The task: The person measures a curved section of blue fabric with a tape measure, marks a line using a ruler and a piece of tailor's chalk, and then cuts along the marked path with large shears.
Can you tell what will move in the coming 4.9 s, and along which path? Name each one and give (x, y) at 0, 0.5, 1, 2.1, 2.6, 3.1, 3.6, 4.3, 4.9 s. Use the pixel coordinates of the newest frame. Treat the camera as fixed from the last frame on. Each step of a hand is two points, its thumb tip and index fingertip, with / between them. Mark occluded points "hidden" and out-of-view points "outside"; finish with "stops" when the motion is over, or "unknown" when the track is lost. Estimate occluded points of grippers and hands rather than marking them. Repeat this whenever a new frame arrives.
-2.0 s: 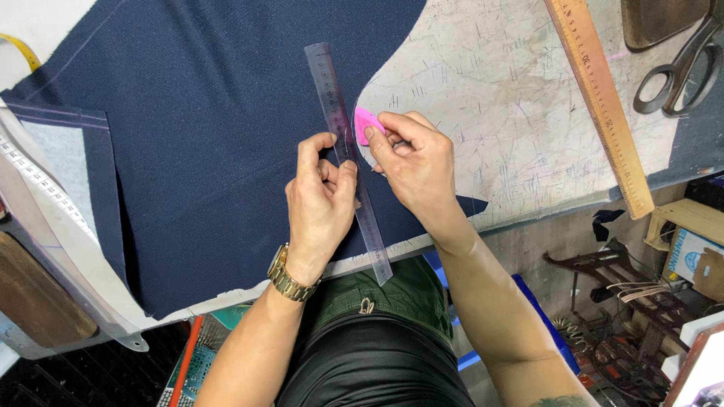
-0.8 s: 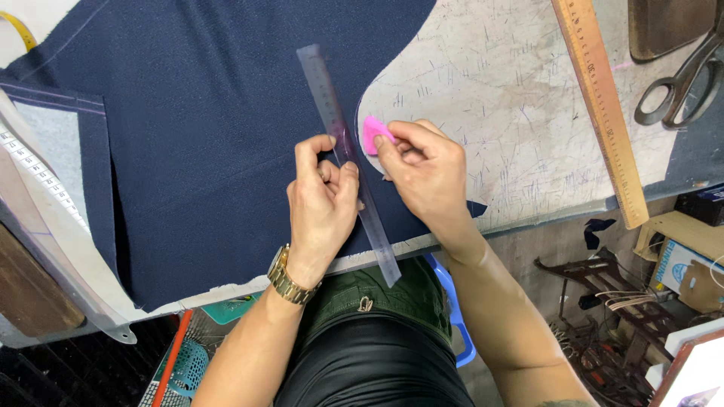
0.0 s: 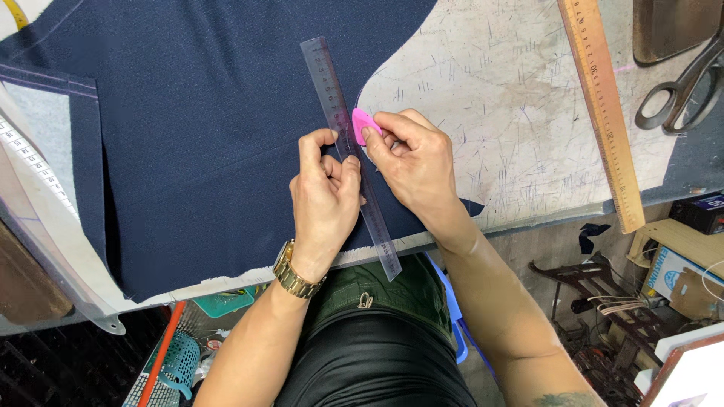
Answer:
clear plastic ruler: (351, 158) (359, 171) (359, 169) (366, 181) (367, 179) (257, 212) (109, 196) (78, 162) (54, 193)
pink tailor's chalk: (363, 125) (368, 132) (363, 134) (371, 152) (370, 152) (489, 141) (491, 134) stops
large dark metal shears: (697, 68) (697, 68) (697, 68) (697, 68) (697, 68) (697, 68) (697, 68) (697, 68) outside
left hand: (346, 162)/(335, 139) (354, 171)/(339, 150) (353, 170)/(339, 149) (361, 176)/(343, 163) (363, 177)/(345, 167) (244, 199)/(227, 176) (93, 152)/(91, 122) (83, 159)/(71, 133) (349, 257)/(350, 250)
right hand: (372, 129)/(371, 122) (380, 133)/(377, 128) (369, 137)/(368, 134) (378, 155)/(370, 146) (378, 157)/(368, 146) (507, 148)/(504, 135) (438, 250)/(442, 232) (423, 281)/(426, 261) (668, 105)/(690, 90)

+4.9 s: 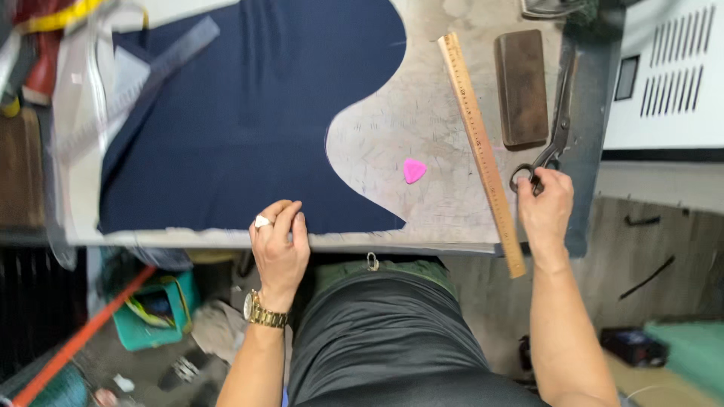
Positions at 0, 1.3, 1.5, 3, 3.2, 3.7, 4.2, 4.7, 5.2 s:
large dark metal shears: (558, 133) (554, 136) (559, 149) (388, 235) stops
left hand: (297, 213)/(299, 206) (289, 289)/(293, 258) (300, 256)/(301, 232) (342, 196)/(340, 199) (341, 196)/(339, 200) (341, 196)/(341, 200) (345, 201)/(343, 201) stops
right hand: (526, 179)/(536, 171) (524, 172)/(536, 160) (545, 177)/(562, 158) (382, 266)/(391, 271) (381, 267)/(390, 272) (373, 264)/(384, 269) (377, 268)/(382, 271) (385, 269)/(389, 271) (379, 272)/(386, 266)

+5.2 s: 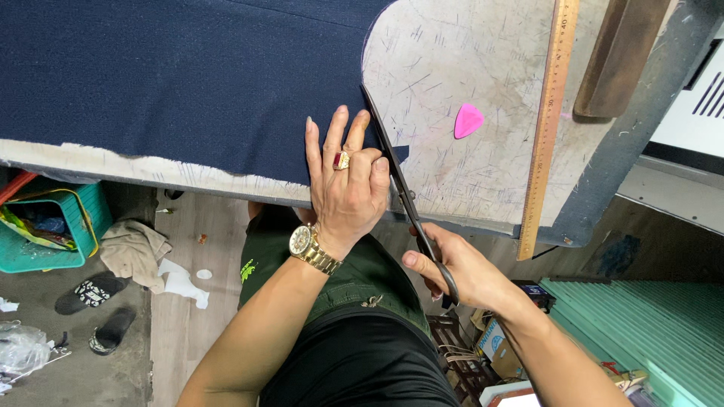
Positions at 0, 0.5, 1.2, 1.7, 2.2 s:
right hand: (405, 254)/(404, 242) (397, 254)/(400, 246) (389, 257)/(392, 250) (388, 258)/(389, 254) (385, 256)/(384, 250)

